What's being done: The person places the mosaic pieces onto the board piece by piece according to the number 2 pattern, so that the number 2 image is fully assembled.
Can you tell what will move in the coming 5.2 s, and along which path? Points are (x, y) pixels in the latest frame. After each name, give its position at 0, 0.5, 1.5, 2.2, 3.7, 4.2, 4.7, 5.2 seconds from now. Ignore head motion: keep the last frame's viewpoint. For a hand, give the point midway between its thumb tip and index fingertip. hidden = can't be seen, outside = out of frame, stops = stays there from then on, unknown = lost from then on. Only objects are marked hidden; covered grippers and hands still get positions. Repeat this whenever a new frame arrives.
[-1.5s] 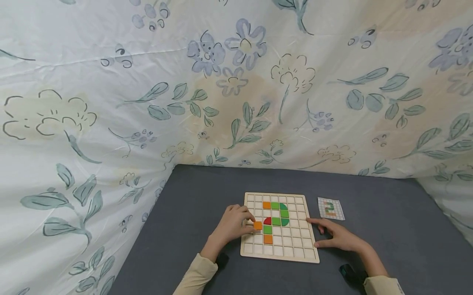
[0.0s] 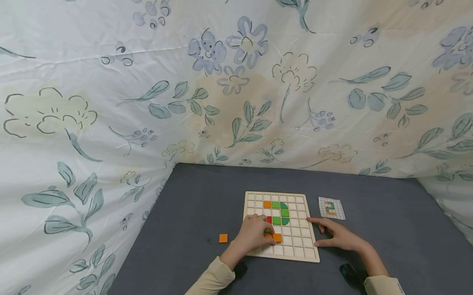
orange square tile: (223, 238) (223, 238) (223, 238) (223, 238) (223, 238) (223, 238) (225, 238) (231, 232)
left hand: (277, 241) (278, 241) (275, 238) (256, 229) (229, 237) (223, 240) (223, 240) (230, 236)

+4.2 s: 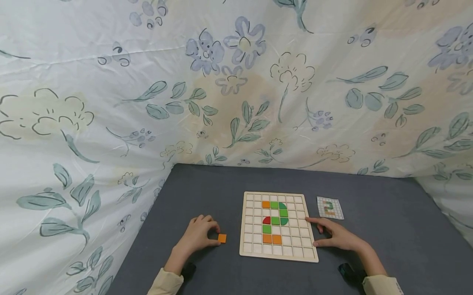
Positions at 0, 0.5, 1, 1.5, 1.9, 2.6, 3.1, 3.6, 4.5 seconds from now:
orange square tile: (222, 238) (224, 238) (230, 233) (241, 232) (248, 233) (260, 234) (271, 235) (277, 237) (286, 239)
left hand: (222, 241) (222, 241) (229, 236) (239, 235) (247, 236) (259, 237) (269, 239) (277, 241) (285, 242)

